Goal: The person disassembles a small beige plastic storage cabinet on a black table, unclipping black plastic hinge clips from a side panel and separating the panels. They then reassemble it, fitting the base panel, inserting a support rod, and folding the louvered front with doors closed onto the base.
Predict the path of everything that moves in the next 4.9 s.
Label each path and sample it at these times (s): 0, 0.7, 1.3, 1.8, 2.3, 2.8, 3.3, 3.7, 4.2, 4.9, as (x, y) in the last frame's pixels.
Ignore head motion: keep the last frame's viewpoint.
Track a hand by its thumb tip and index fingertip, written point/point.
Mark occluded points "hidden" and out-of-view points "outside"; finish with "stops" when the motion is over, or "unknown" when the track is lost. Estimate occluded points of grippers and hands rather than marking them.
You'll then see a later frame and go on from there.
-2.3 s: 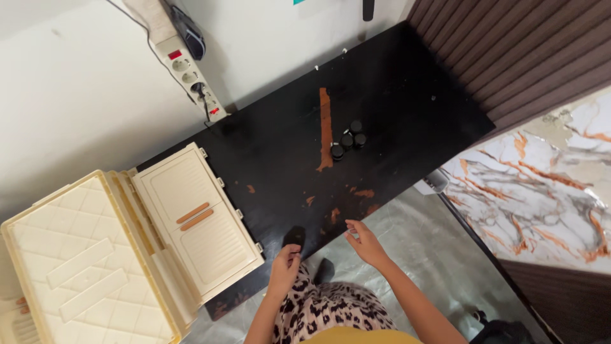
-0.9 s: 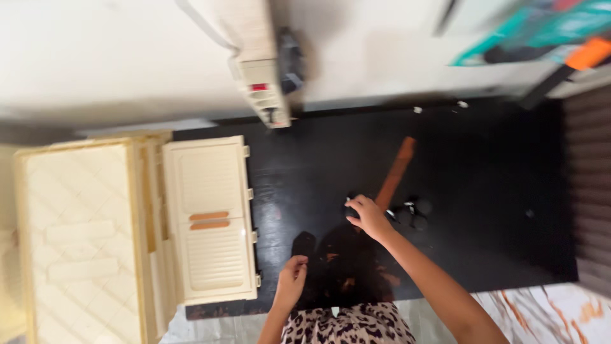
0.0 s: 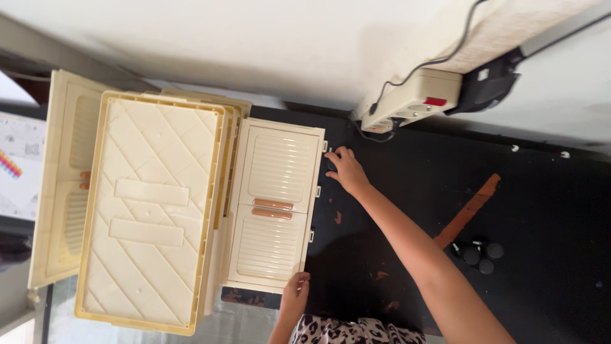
black caster wheel: (471, 255) (471, 255) (455, 256) (447, 245) (382, 191) (347, 164) stops
black caster wheel: (486, 267) (486, 267) (486, 267) (486, 267) (486, 267) (486, 267) (486, 267) (486, 267) (467, 259) (456, 257)
left hand: (308, 279)/(309, 272) (344, 270)/(346, 264) (382, 289)/(383, 281) (372, 288)/(373, 280) (336, 280)/(335, 273) (302, 274)/(303, 267) (306, 270)/(306, 263) (333, 271)/(334, 264) (365, 277)/(366, 270) (369, 284)/(369, 276)
right hand: (327, 175)/(326, 156) (412, 258)/(423, 242) (449, 266)/(457, 245) (444, 254)/(448, 237) (373, 196)/(381, 181) (341, 171)/(349, 155) (354, 188)/(367, 170) (410, 241)/(424, 229) (458, 266)/(475, 255) (447, 260)/(461, 250)

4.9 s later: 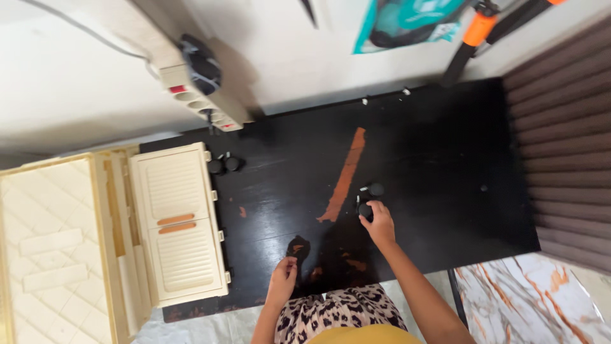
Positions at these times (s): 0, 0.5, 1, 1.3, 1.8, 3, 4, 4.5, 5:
black caster wheel: (366, 210) (284, 203) (230, 192) (224, 189) (222, 183) stops
black caster wheel: (376, 190) (376, 190) (376, 190) (376, 190) (376, 190) (374, 185) (274, 195) (238, 190) (241, 185)
left hand: (295, 265)/(295, 258) (266, 268)/(266, 262) (234, 273)/(235, 267) (223, 276)/(225, 270) (224, 271)/(226, 265) (290, 262)/(290, 255) (243, 273)/(244, 266) (212, 279)/(214, 273) (211, 281)/(213, 275)
right hand: (360, 216)/(367, 202) (284, 211)/(287, 194) (232, 201)/(233, 185) (224, 198)/(225, 182) (241, 201)/(248, 186) (368, 180)/(379, 170) (271, 187)/(273, 183) (235, 198)/(229, 185) (242, 195)/(233, 179)

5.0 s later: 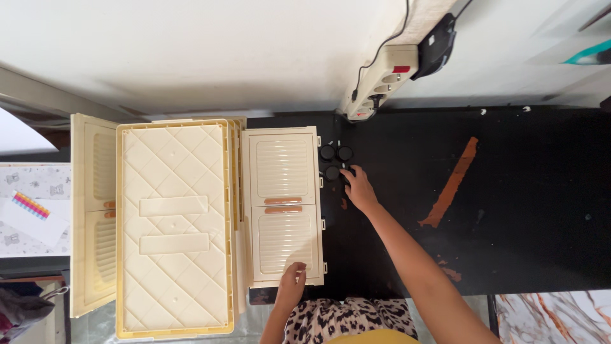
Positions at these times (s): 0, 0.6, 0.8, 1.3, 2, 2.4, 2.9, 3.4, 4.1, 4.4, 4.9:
cream base panel with yellow rim: (174, 225) (174, 225) (174, 225) (174, 225) (177, 230) (178, 227) (182, 228) (229, 223) (477, 303) (558, 322) outside
left hand: (305, 270)/(305, 264) (329, 270)/(328, 264) (337, 279)/(335, 271) (269, 291)/(268, 281) (130, 271)/(115, 257) (130, 250)/(136, 234) (138, 261)/(135, 240) (170, 268)/(164, 238) (383, 306)/(382, 274) (446, 315)/(446, 286) (500, 220)/(496, 199)
right hand: (346, 186)/(341, 169) (378, 234)/(377, 221) (375, 248)/(371, 236) (317, 269)/(311, 259) (231, 243)/(242, 218) (220, 240)/(231, 216) (232, 242)/(243, 218) (289, 258)/(303, 233) outside outside outside

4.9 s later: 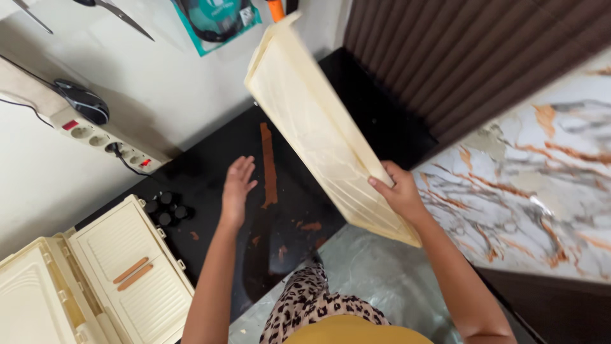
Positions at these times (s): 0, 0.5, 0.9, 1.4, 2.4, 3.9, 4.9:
cream base panel with yellow rim: (329, 139) (300, 165) (298, 168) (289, 168) (286, 169) (281, 167) (281, 167)
left hand: (234, 167)/(244, 155) (186, 183)/(212, 187) (251, 239)/(243, 226) (250, 234)/(234, 224) (242, 228)/(233, 225) (224, 324)/(218, 323) outside
right hand: (369, 179)/(373, 169) (335, 200)/(337, 185) (338, 191)/(339, 185) (326, 188)/(324, 186) (347, 142)/(350, 134) (263, 195)/(254, 190) (82, 337)/(68, 330)

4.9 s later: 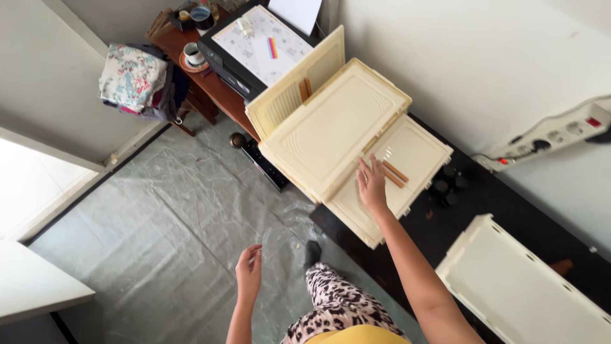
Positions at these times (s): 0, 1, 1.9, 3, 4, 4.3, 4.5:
long cream panel with oval embossing: (334, 129) (330, 132) (334, 129) (402, 218) outside outside outside
left hand: (259, 250)/(260, 244) (291, 134)/(282, 122) (292, 137)/(293, 122) (335, 196)/(342, 183) (499, 340)/outside (519, 331)/outside (521, 319)/(560, 338)
right hand: (356, 167)/(358, 153) (372, 137)/(382, 142) (364, 136)/(372, 138) (410, 266)/(407, 259) outside outside outside

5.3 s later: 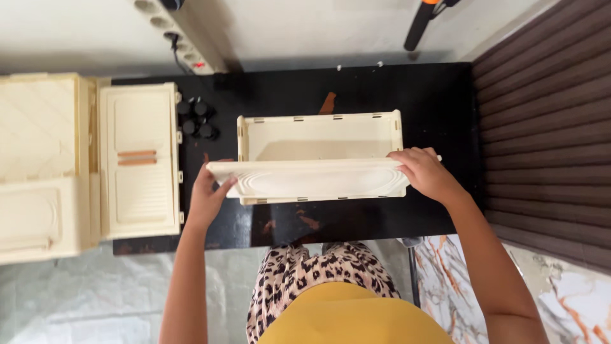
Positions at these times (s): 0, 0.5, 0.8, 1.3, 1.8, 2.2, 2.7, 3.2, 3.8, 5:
long cream panel with oval embossing: (320, 179) (325, 173) (328, 174) (330, 176) (327, 177) (321, 177) (320, 178) (319, 174) (318, 169) (313, 149)
left hand: (231, 178)/(226, 165) (225, 168)/(225, 163) (228, 163)/(229, 157) (244, 179)/(238, 159) (241, 180)/(235, 163) (242, 178)/(238, 163) (245, 179)/(239, 157) (243, 175)/(238, 163) (248, 170)/(236, 150) (310, 132)/(304, 111)
right hand: (400, 168)/(392, 158) (418, 160)/(428, 127) (400, 169)/(402, 155) (399, 172)/(401, 158) (395, 174)/(398, 159) (395, 175)/(399, 159) (394, 176)/(398, 160) (393, 175)/(397, 158) (387, 167)/(393, 150) (374, 153)/(386, 140)

